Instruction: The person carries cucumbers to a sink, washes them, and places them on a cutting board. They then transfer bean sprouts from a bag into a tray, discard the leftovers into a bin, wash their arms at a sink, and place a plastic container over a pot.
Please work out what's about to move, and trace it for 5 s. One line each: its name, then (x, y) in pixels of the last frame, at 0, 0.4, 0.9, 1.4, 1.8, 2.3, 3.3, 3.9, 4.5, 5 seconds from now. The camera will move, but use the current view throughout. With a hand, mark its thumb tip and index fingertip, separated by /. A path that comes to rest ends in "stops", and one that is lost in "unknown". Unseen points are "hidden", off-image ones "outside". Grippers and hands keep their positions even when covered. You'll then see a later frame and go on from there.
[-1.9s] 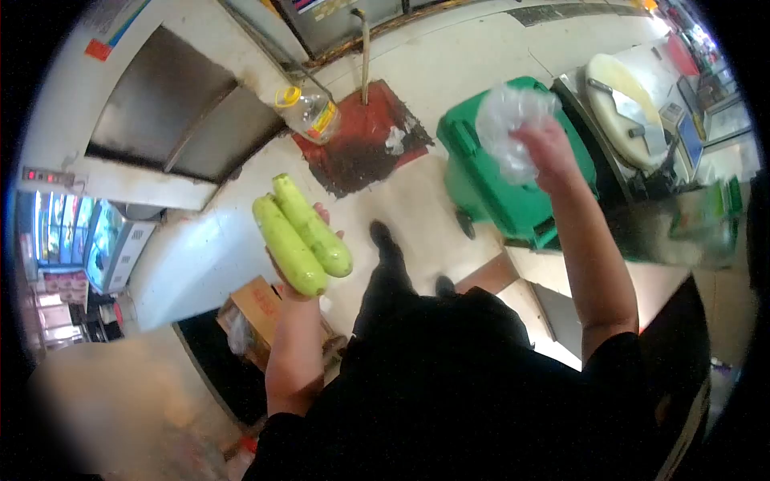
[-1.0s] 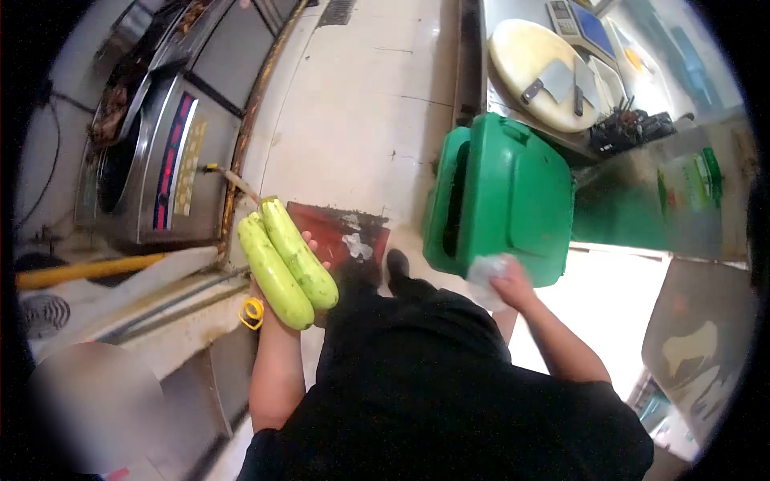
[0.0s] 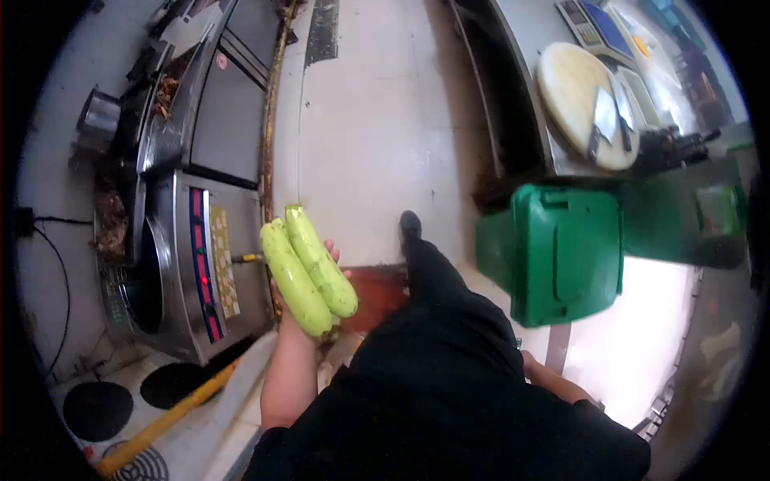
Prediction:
pale green zucchini: (295, 279) (218, 102) outside outside outside outside outside outside outside outside
pale green zucchini: (321, 262) (240, 88) outside outside outside outside outside outside outside outside
left hand: (273, 272)/(306, 237) (205, 101)/(235, 81) outside outside outside outside outside outside outside outside
right hand: (504, 360)/(505, 363) (469, 133)/(470, 135) (441, 50)/(445, 53) outside outside outside outside outside outside outside

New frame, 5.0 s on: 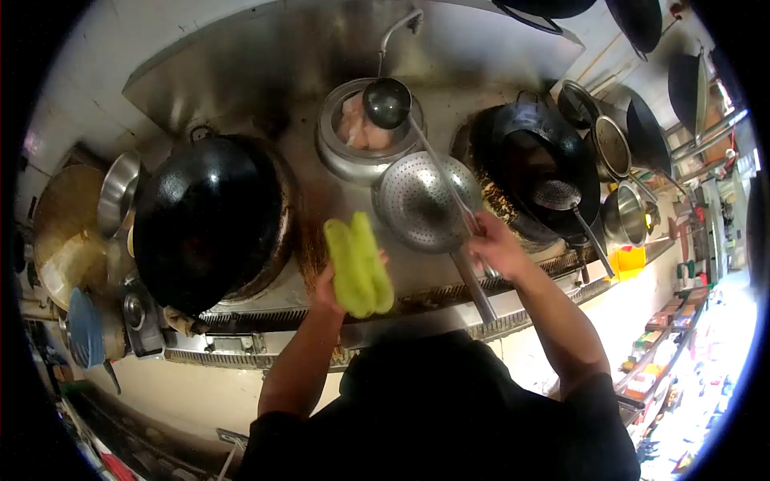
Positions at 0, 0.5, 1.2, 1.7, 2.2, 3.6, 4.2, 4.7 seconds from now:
pale green zucchini: (346, 269) (430, 207) (435, 200) (432, 199) (425, 204) (414, 214) (424, 207) (437, 168)
pale green zucchini: (372, 263) (412, 200) (416, 194) (413, 196) (406, 202) (395, 210) (403, 200) (408, 197)
long-handled steel ladle: (416, 135) (418, 143) (488, 165) (484, 158) (468, 214) (462, 193) (440, 155) (440, 155)
left hand: (333, 263)/(366, 241) (412, 200)/(429, 196) (417, 191)/(426, 190) (413, 194)/(425, 192) (408, 200)/(418, 198) (396, 206)/(406, 207) (411, 201)/(419, 204) (419, 207)/(399, 197)
right hand: (471, 249)/(467, 231) (482, 197)/(472, 191) (591, 264)/(574, 247) (575, 288)/(570, 257) (522, 302)/(518, 287) (490, 286)/(495, 268) (459, 251)/(466, 231) (431, 189)/(438, 181)

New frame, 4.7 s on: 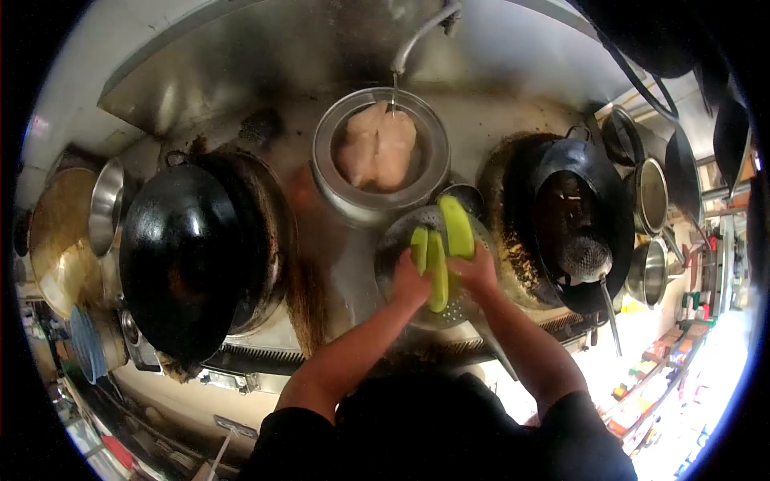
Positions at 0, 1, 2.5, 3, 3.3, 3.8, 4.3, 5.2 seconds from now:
pale green zucchini: (457, 228) (361, 86) (398, 129) (387, 117) (374, 92) (438, 170) (453, 259) (438, 265)
pale green zucchini: (419, 255) (422, 271) (422, 271) (422, 271) (422, 271) (422, 271) (423, 270) (371, 79)
left hand: (430, 265)/(408, 248) (367, 67)/(353, 68) (395, 113)/(404, 121) (366, 70)/(369, 78) (347, 65)/(358, 74) (418, 127)/(419, 132) (427, 261)/(411, 256) (389, 75)/(381, 79)
right hand: (447, 258)/(456, 242) (380, 106)/(381, 80) (403, 159)/(405, 172) (408, 119)/(395, 132) (381, 101)/(397, 106) (435, 191)/(439, 194) (455, 277)/(464, 260) (398, 91)/(406, 103)

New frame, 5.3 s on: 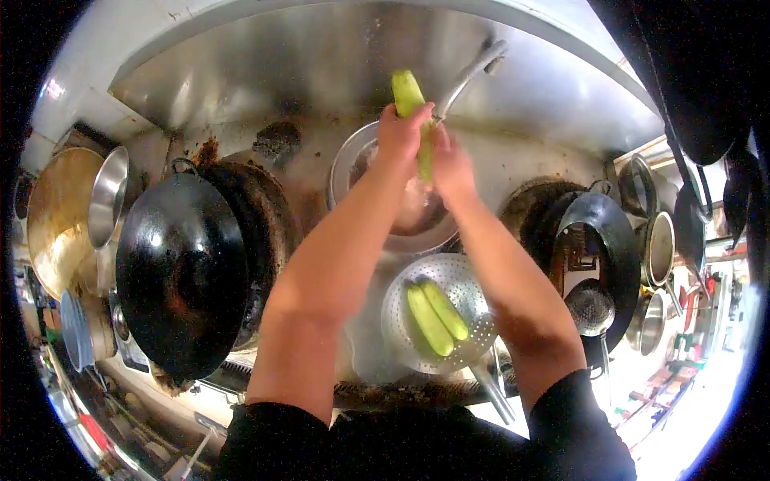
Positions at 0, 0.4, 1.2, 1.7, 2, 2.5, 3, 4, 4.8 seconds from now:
pale green zucchini: (415, 123) (453, 215) (463, 301) (459, 315) (438, 340) (399, 419) (371, 445) outside outside
pale green zucchini: (430, 320) (430, 320) (431, 321) (421, 330) (409, 352) (339, 477) outside outside outside
left hand: (425, 106)/(413, 106) (455, 165)/(443, 156) (437, 310)/(417, 311) (442, 310)/(426, 298) (428, 332)/(422, 305) (402, 402)/(412, 371) (377, 437)/(399, 417) outside outside
right hand: (437, 131)/(431, 147) (462, 239)/(457, 234) (462, 317)/(473, 295) (459, 332)/(456, 311) (435, 361)/(437, 330) (407, 425)/(412, 390) (383, 446)/(390, 410) (386, 456)/(381, 438) outside

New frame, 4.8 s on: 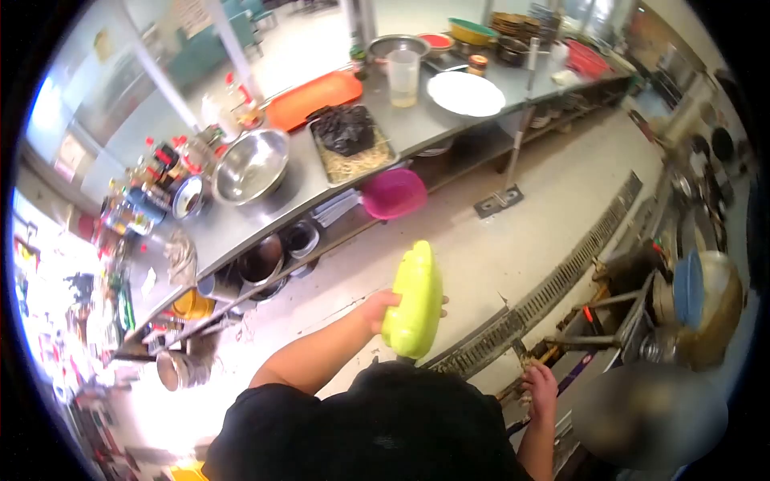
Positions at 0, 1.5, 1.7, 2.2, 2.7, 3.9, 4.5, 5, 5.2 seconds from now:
pale green zucchini: (415, 301) (219, 370) (210, 386) (203, 440) (166, 473) (89, 428) (79, 368) (87, 340) (88, 340)
pale green zucchini: (399, 297) (231, 355) (217, 369) (201, 422) (162, 461) (90, 423) (82, 370) (92, 350) (91, 345)
steel cleaver: hidden hidden hidden hidden (74, 384) (68, 369) (70, 352) (65, 348) (65, 347)
left hand: (403, 300)/(440, 293) (199, 370)/(209, 340) (190, 389)/(196, 361) (192, 445)/(188, 424) (159, 477)/(156, 461) (83, 424)/(86, 418) (73, 367)/(77, 362) (83, 340)/(87, 340) (82, 337)/(85, 333)
right hand: (535, 370)/(534, 364) (382, 244)/(386, 245) (328, 242)/(332, 244) (218, 305)/(221, 305) (191, 331)/(193, 330) (95, 370)/(93, 363) (90, 363)/(90, 355) (84, 367)/(85, 366) (84, 366)/(85, 364)

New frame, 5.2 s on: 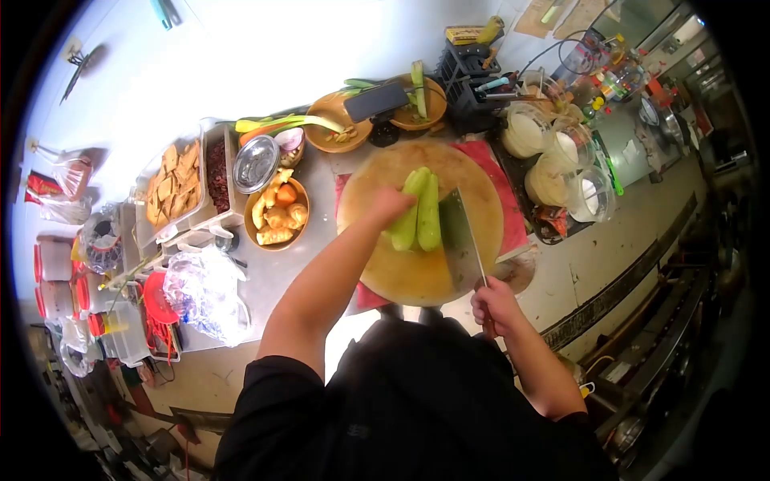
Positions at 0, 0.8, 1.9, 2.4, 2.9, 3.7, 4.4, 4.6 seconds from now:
pale green zucchini: (428, 213) (438, 211) (398, 229) stops
pale green zucchini: (407, 213) (417, 196) (386, 211) stops
pale green zucchini: (398, 228) (393, 194) (387, 187) stops
steel cleaver: (462, 240) (502, 224) (473, 200) (468, 194) stops
clear plastic bag with blue print: (207, 292) (207, 292) (204, 293) (190, 298) (209, 338) (196, 299) (183, 307) (188, 317)
clear plastic tray of fried tofu slices: (173, 186) (173, 186) (173, 186) (173, 186) (173, 186) (173, 186) (177, 202) (189, 211)
left hand: (416, 200)/(413, 188) (446, 222)/(409, 183) (253, 319)/(229, 307) (185, 341)/(184, 333) (190, 384)/(186, 367) (181, 330)/(175, 326) (128, 318)/(131, 307) (125, 307)/(128, 297)
right hand: (477, 295)/(478, 290) (512, 276)/(505, 263) (481, 251)/(484, 227) (436, 272)/(442, 250) (274, 340)/(263, 297) (186, 236)/(194, 247) (197, 230)/(193, 237) (216, 243)/(215, 249)

